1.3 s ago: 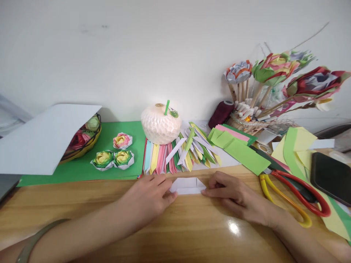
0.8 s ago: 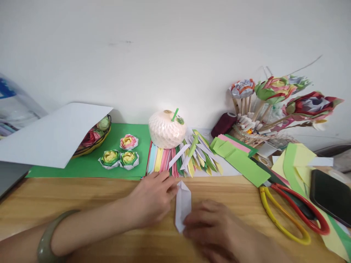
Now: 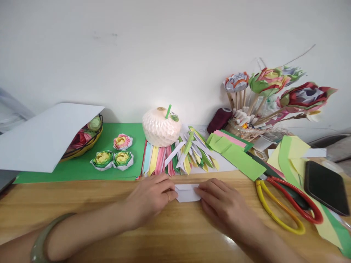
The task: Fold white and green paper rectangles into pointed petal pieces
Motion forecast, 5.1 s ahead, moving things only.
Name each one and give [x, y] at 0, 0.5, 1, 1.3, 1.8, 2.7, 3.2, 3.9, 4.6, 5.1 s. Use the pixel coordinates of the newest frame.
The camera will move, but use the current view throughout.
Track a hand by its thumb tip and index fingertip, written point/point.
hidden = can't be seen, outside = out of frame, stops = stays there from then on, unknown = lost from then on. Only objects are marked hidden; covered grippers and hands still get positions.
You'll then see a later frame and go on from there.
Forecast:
left hand: [174, 191]/[177, 195] [175, 191]/[176, 193] [176, 193]/[177, 196] [177, 191]/[175, 195] [175, 188]/[174, 195] [178, 195]/[188, 189] [180, 210]/[186, 196] [172, 205]/[181, 203] [179, 195]/[178, 201] [174, 190]/[169, 196]
right hand: [202, 197]/[194, 193] [203, 196]/[197, 197] [202, 194]/[200, 199] [202, 192]/[199, 198] [200, 188]/[200, 197] [200, 195]/[191, 189] [196, 204]/[188, 192] [204, 196]/[198, 196] [194, 203]/[193, 208] [196, 192]/[196, 202]

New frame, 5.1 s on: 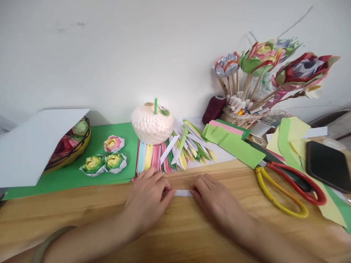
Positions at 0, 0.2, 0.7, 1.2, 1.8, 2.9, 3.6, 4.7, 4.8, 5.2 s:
white paper rectangle: [183, 193] [182, 193] [185, 193] [181, 193] hidden [185, 200] [184, 197] [188, 132] [183, 128] hidden
left hand: [171, 187]/[167, 194] [169, 186]/[167, 189] [168, 190]/[182, 188] [179, 193]/[177, 196] [177, 201]/[177, 203] [184, 213]/[182, 191] [172, 196]/[172, 195] [167, 180]/[174, 167] [166, 181]/[175, 169] [165, 183]/[172, 180]
right hand: [194, 187]/[195, 197] [194, 187]/[196, 194] [200, 185]/[198, 194] [183, 196]/[185, 198] [189, 201]/[185, 206] [199, 202]/[191, 200] [208, 200]/[200, 200] [190, 138]/[189, 132] [184, 134]/[185, 126] [231, 127]/[229, 131]

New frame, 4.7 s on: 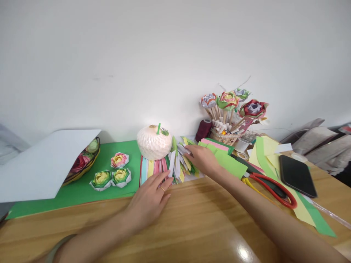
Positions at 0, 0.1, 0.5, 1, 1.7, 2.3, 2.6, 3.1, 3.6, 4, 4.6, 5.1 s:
light green paper rectangle: hidden hidden hidden hidden hidden [184, 210] [182, 216] [172, 201] [183, 202] [185, 202] [184, 209] [187, 206]
light green paper rectangle: [231, 164] [231, 164] [227, 163] [227, 161] [220, 155] [186, 208] [185, 205] [195, 201] [224, 163] stops
left hand: [167, 191]/[173, 180] [167, 193]/[174, 181] [167, 194]/[172, 191] [168, 194]/[175, 191] [169, 199]/[180, 196] [174, 207]/[172, 199] [174, 191]/[163, 204] [174, 191]/[166, 198] [172, 197]/[166, 203] [171, 196]/[171, 195] [178, 223]/[177, 220] [172, 207]/[175, 213]
right hand: [185, 154]/[184, 149] [180, 150]/[181, 144] [216, 145]/[216, 148] [237, 162]/[238, 161] [235, 155]/[234, 160] [189, 198]/[190, 198] [192, 196]/[206, 206] [203, 189]/[205, 197] [235, 162]/[234, 160] [212, 195]/[206, 178] [198, 216]/[190, 215] [201, 201]/[198, 201]

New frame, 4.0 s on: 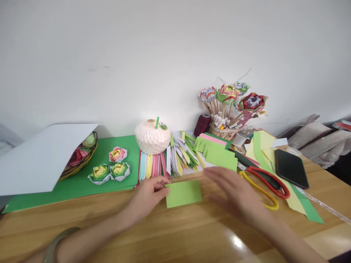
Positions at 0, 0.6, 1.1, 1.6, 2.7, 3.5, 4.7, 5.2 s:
light green paper rectangle: [184, 194] [183, 201] [186, 198] [185, 199] [184, 197] [186, 196] [188, 193] [185, 197]
left hand: [170, 189]/[170, 188] [177, 214]/[176, 210] [171, 199]/[174, 205] [165, 203]/[170, 201] [165, 198]/[167, 202] [173, 196]/[178, 199] [178, 215]/[180, 203] [172, 219]/[172, 206]
right hand: [211, 186]/[205, 170] [197, 206]/[188, 206] [199, 193]/[197, 193] [199, 192]/[198, 190] [199, 189]/[201, 194] [200, 191]/[200, 198] [187, 231]/[185, 200] [206, 210]/[200, 195]

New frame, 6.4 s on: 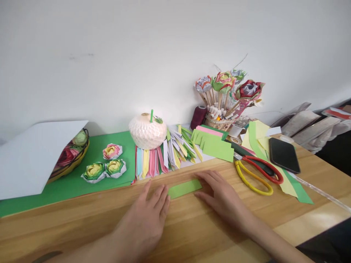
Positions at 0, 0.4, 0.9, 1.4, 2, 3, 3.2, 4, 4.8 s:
light green paper rectangle: [185, 188] [184, 185] [180, 187] [178, 190] [175, 184] [174, 184] [174, 183] [175, 189] [185, 204]
left hand: [168, 215]/[170, 201] [169, 202]/[174, 190] [173, 205]/[183, 205] [169, 194]/[176, 191] [167, 191]/[179, 182] [163, 210]/[170, 199] [164, 210]/[170, 201] [160, 203]/[166, 191] [167, 208]/[172, 195]
right hand: [198, 190]/[193, 177] [197, 188]/[192, 186] [184, 216]/[180, 218] [186, 196]/[182, 200] [176, 197]/[177, 201] [177, 189]/[179, 196] [177, 189]/[179, 196] [179, 210]/[171, 206] [183, 183]/[177, 179]

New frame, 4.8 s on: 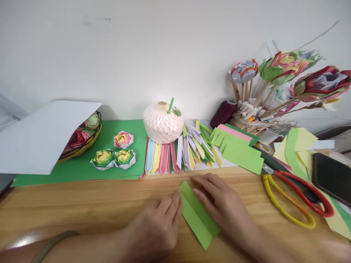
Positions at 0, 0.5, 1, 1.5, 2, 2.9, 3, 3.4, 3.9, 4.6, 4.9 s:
light green paper rectangle: [197, 216] [199, 220] [199, 220] [198, 222] [199, 223] [186, 222] [186, 222] [186, 221] [195, 190] [194, 186] [193, 185]
left hand: [175, 216]/[182, 201] [177, 208]/[187, 195] [177, 203]/[186, 193] [177, 206]/[186, 195] [177, 206]/[189, 194] [178, 201]/[184, 195] [178, 202]/[185, 195] [176, 201]/[184, 194] [183, 206]/[182, 205] stops
right hand: [197, 190]/[190, 183] [196, 190]/[194, 191] [197, 197]/[191, 197] [199, 201]/[191, 199] [196, 200]/[191, 199] [205, 204]/[195, 201] [206, 207]/[196, 205] [211, 220]/[198, 221] [203, 201]/[200, 207] [199, 197]/[199, 206] [199, 196]/[200, 205]

